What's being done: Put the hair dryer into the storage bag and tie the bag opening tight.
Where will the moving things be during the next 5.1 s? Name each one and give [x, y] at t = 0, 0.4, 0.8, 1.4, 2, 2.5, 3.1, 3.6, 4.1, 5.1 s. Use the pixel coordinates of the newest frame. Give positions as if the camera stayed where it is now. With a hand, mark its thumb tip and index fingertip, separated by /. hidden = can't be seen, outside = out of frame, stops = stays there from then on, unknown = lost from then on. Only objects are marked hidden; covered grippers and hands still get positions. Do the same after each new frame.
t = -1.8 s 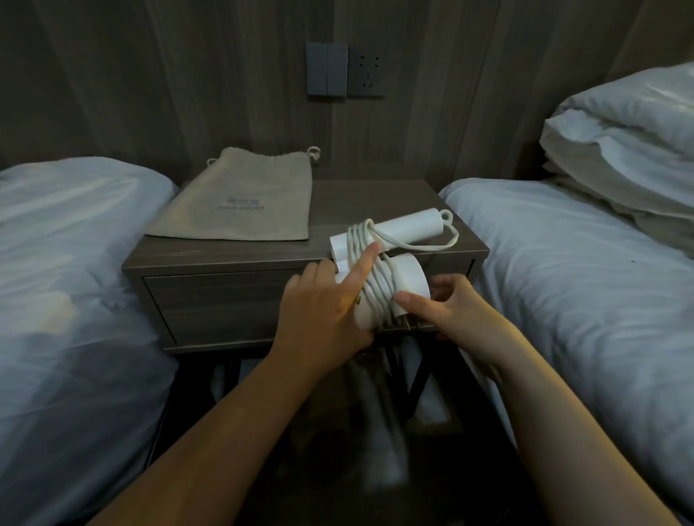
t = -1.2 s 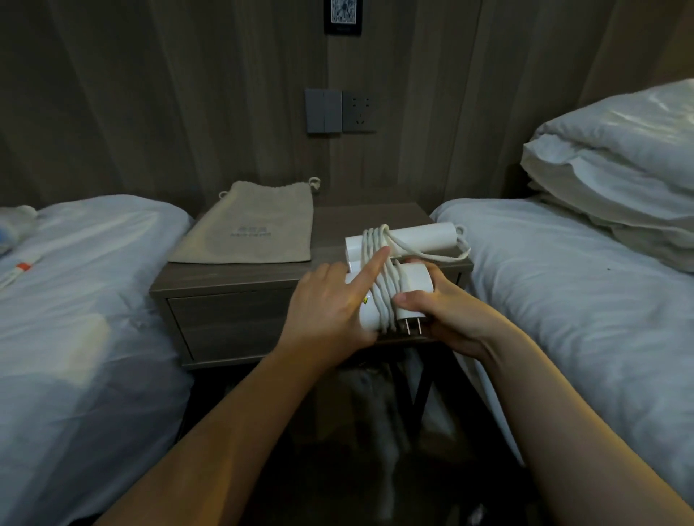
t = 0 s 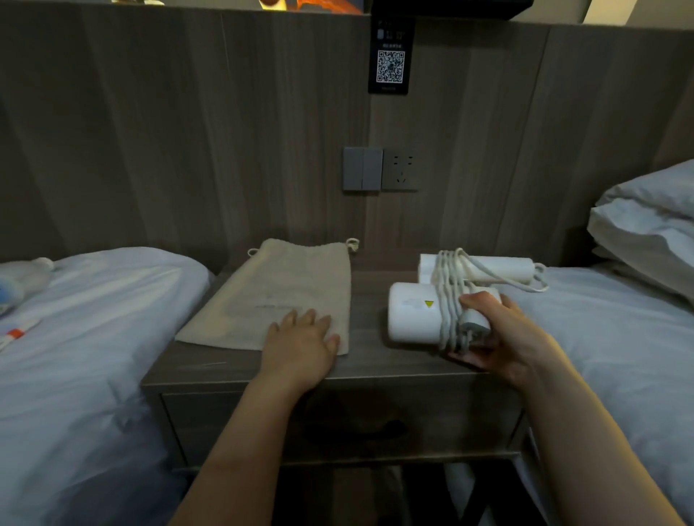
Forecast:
white hair dryer with cord: [450, 302] [493, 305] [509, 311] [489, 363] [475, 347] [458, 344] [441, 330] [443, 323] [392, 323] [385, 326]
beige drawstring storage bag: [284, 295] [345, 318] [346, 315] [324, 310] [328, 316] [355, 320] [370, 306] [373, 306] [351, 291] [373, 294]
left hand: [335, 332]/[330, 312] [296, 328]/[283, 341] [388, 354]/[392, 357] [382, 310]/[375, 333] [401, 324]/[400, 330] [444, 312]/[443, 317] [392, 323]/[384, 334] [397, 330]/[388, 338] [337, 307]/[330, 306] [358, 331]/[340, 304]
right hand: [456, 296]/[460, 287] [507, 303]/[498, 294] [522, 305]/[509, 299] [522, 357]/[465, 345] [492, 329]/[472, 326] [453, 326]/[449, 327] [441, 308]/[453, 324] [421, 310]/[436, 320] [461, 356]/[456, 376] [429, 357]/[433, 318]

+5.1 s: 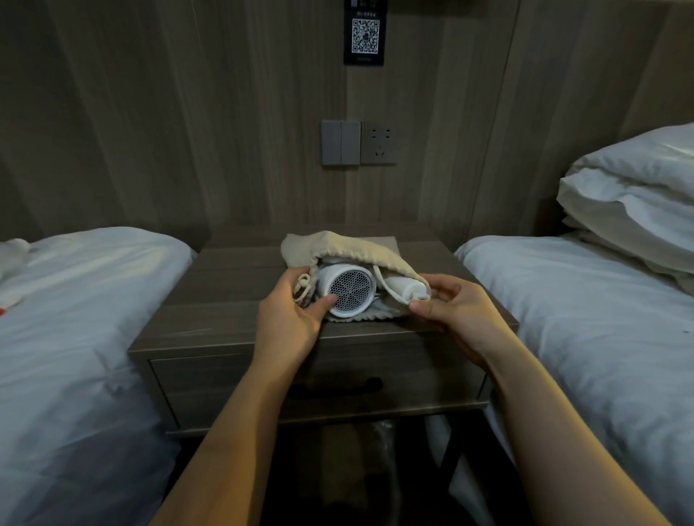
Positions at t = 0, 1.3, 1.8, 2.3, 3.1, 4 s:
white hair dryer with cord: [361, 287] [346, 279] [346, 279] [379, 264] hidden hidden
beige drawstring storage bag: [347, 255] [343, 253] [349, 251] [388, 294] [418, 458] [402, 473]
left hand: [335, 293]/[318, 269] [310, 279]/[311, 282] [314, 259]/[312, 280] [313, 215]/[326, 243] [334, 343]/[342, 371] [277, 369]/[279, 384]
right hand: [401, 313]/[407, 280] [401, 284]/[417, 296] [402, 287]/[403, 307] [472, 210]/[466, 259] [501, 338]/[525, 379] [523, 341]/[539, 354]

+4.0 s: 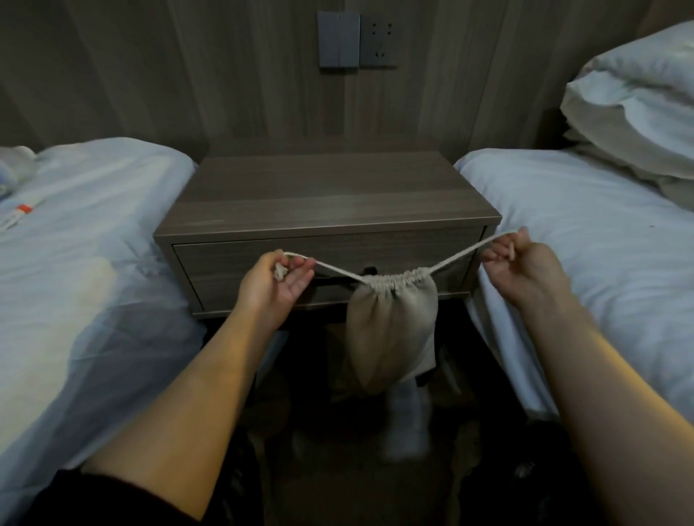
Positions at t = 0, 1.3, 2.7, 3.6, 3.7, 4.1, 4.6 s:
beige drawstring storage bag: [391, 329] [374, 354] [409, 365] [371, 334] [380, 339] [416, 334] [406, 332]
left hand: [285, 254]/[288, 262] [377, 302]/[365, 298] [409, 311]/[405, 300] [328, 244]/[347, 260] [343, 267]/[337, 274] [402, 315]/[393, 289] [357, 268]/[353, 298]
right hand: [503, 227]/[513, 234] [404, 300]/[414, 302] [430, 254]/[425, 281] [406, 281]/[399, 293] [412, 273]/[404, 282] [439, 254]/[425, 259] [411, 271]/[412, 233]

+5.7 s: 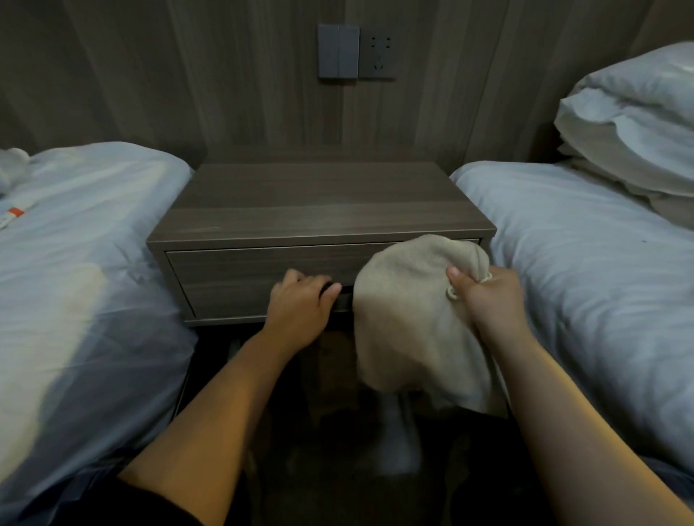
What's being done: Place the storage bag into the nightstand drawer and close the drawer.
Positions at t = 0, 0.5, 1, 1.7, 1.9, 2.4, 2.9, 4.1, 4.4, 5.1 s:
beige drawstring storage bag: [423, 323] [419, 313] [399, 274] [367, 297] [364, 290] [360, 302] [362, 305] hidden hidden hidden
wooden nightstand drawer with black handle: [329, 280] [324, 310] [323, 392] [323, 392] [323, 392] [323, 392] [323, 392] [333, 296] [332, 283] [332, 278]
left hand: [336, 284]/[333, 278] [312, 249]/[324, 255] [303, 229]/[327, 260] [320, 267]/[321, 294] [329, 269]/[317, 283] [325, 310]/[321, 289] [348, 283]/[346, 262] [338, 274]/[328, 211] [334, 267]/[332, 204] [335, 255]/[331, 205]
right hand: [447, 265]/[446, 269] [464, 253]/[463, 254] [452, 230]/[444, 228] [420, 269]/[421, 276] [407, 286]/[409, 282] [397, 309]/[399, 300] [393, 276]/[395, 260] [377, 289]/[387, 231] [365, 271]/[371, 212] [368, 269]/[375, 225]

